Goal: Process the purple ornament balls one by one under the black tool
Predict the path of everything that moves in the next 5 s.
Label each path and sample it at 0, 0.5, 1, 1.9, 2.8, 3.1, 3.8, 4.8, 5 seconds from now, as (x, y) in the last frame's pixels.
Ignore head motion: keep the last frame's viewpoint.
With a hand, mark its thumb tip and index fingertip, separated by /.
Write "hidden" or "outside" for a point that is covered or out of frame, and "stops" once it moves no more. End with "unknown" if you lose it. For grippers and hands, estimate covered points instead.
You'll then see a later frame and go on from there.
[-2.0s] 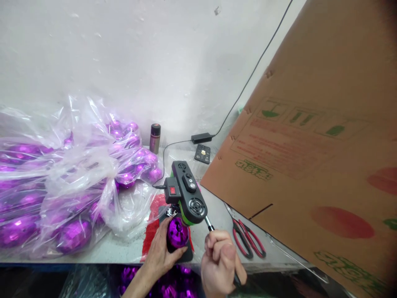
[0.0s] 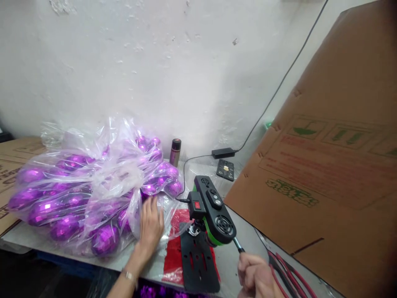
purple faceted ornament ball: hidden (159, 197) (169, 216) (194, 264) (194, 255) (177, 244) (191, 254) (199, 259) (199, 260)
metal drill press lever with black grip: hidden (258, 283) (269, 274) (269, 279) (268, 278) (269, 279) (269, 276) (263, 283) (262, 281)
left hand: (159, 214)/(159, 204) (164, 199)/(158, 194) unknown

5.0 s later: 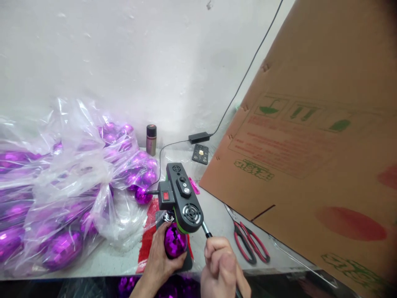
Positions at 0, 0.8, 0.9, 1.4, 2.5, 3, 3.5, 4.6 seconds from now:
purple faceted ornament ball: (176, 241) (175, 240) (175, 240) (176, 241) (173, 256) hidden hidden hidden
purple faceted ornament ball: (143, 195) (143, 195) (143, 195) (143, 195) (143, 195) (143, 195) (140, 202) (169, 242)
left hand: (178, 250)/(168, 224) (179, 250)/(168, 223) (178, 250)/(168, 224) (177, 249)/(169, 224) (175, 269)/(165, 239) (141, 230)/(145, 218) (144, 201)/(135, 192) (171, 251)/(164, 223)
right hand: (227, 248)/(209, 277) (225, 251)/(207, 277) (226, 251)/(207, 277) (225, 254)/(206, 276) (228, 234)/(217, 266) (223, 247)/(210, 275) (224, 244)/(210, 271) (226, 241)/(213, 272)

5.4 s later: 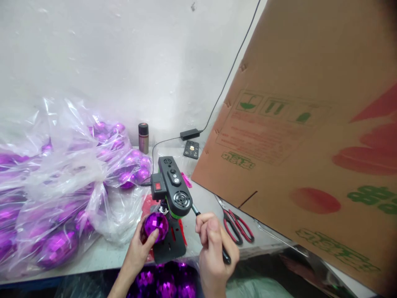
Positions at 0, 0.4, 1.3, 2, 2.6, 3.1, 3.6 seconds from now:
purple faceted ornament ball: (156, 227) (164, 230) (170, 231) stops
metal drill press lever with black grip: (210, 234) (213, 230) (209, 237) (207, 237) (207, 239) (207, 240) (201, 246)
left hand: (156, 227)/(151, 216) (166, 235)/(158, 214) (173, 240)/(164, 217) (174, 241)/(165, 217) (175, 241)/(165, 217) stops
right hand: (212, 218)/(203, 251) (213, 212)/(205, 245) (213, 225)/(201, 252) (212, 228)/(198, 256) (211, 229)/(197, 255) (212, 231)/(197, 256) (207, 238)/(192, 257)

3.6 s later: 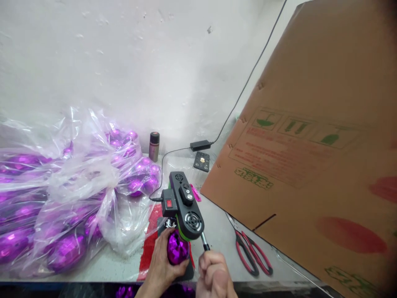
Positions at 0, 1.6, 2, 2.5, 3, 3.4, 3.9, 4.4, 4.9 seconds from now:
purple faceted ornament ball: hidden (138, 195) (142, 222) (145, 226) (155, 236) (171, 245) (173, 250) (177, 246) (176, 246)
metal drill press lever with black grip: (214, 272) (220, 258) (222, 263) (227, 256) (228, 258) (228, 258) (228, 258) (228, 261) (224, 264)
left hand: (181, 255)/(173, 229) (143, 190)/(137, 187) (133, 215)/(141, 212) (137, 217)/(148, 218) (155, 230)/(155, 226) (177, 258)/(166, 229) (177, 261)/(170, 229) (182, 259)/(172, 229) (181, 259)/(171, 229)
right hand: (221, 263)/(203, 283) (224, 249)/(214, 276) (224, 248)/(213, 276) (226, 233)/(222, 270) (227, 235)/(218, 272) (227, 237)/(217, 272) (228, 239)/(218, 274) (228, 242)/(218, 276) (230, 253)/(213, 281)

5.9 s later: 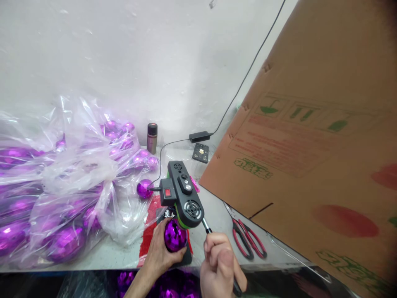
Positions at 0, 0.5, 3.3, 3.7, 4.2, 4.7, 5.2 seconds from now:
purple faceted ornament ball: (145, 190) (145, 190) (141, 193) (151, 229) (170, 235) (175, 236) (178, 237)
metal drill press lever with black grip: (221, 256) (221, 256) (220, 251) (227, 247) (227, 249) stops
left hand: (181, 247)/(170, 219) (181, 246)/(169, 219) (152, 194)/(145, 184) (150, 226)/(146, 215) (172, 244)/(160, 221) (175, 246)/(166, 220) (182, 244)/(172, 221)
right hand: (227, 246)/(208, 268) (227, 247)/(208, 268) (221, 240)/(208, 264) (228, 225)/(218, 262) (227, 229)/(217, 264) (228, 229)/(217, 264) (227, 232)/(215, 265)

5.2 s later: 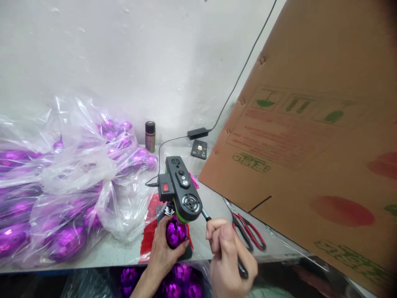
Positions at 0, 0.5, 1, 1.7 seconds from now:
metal drill press lever with black grip: (224, 243) (220, 248) (219, 249) (218, 251)
right hand: (224, 226)/(212, 258) (226, 235)/(208, 260) (225, 239)/(209, 263) (223, 240)/(208, 263)

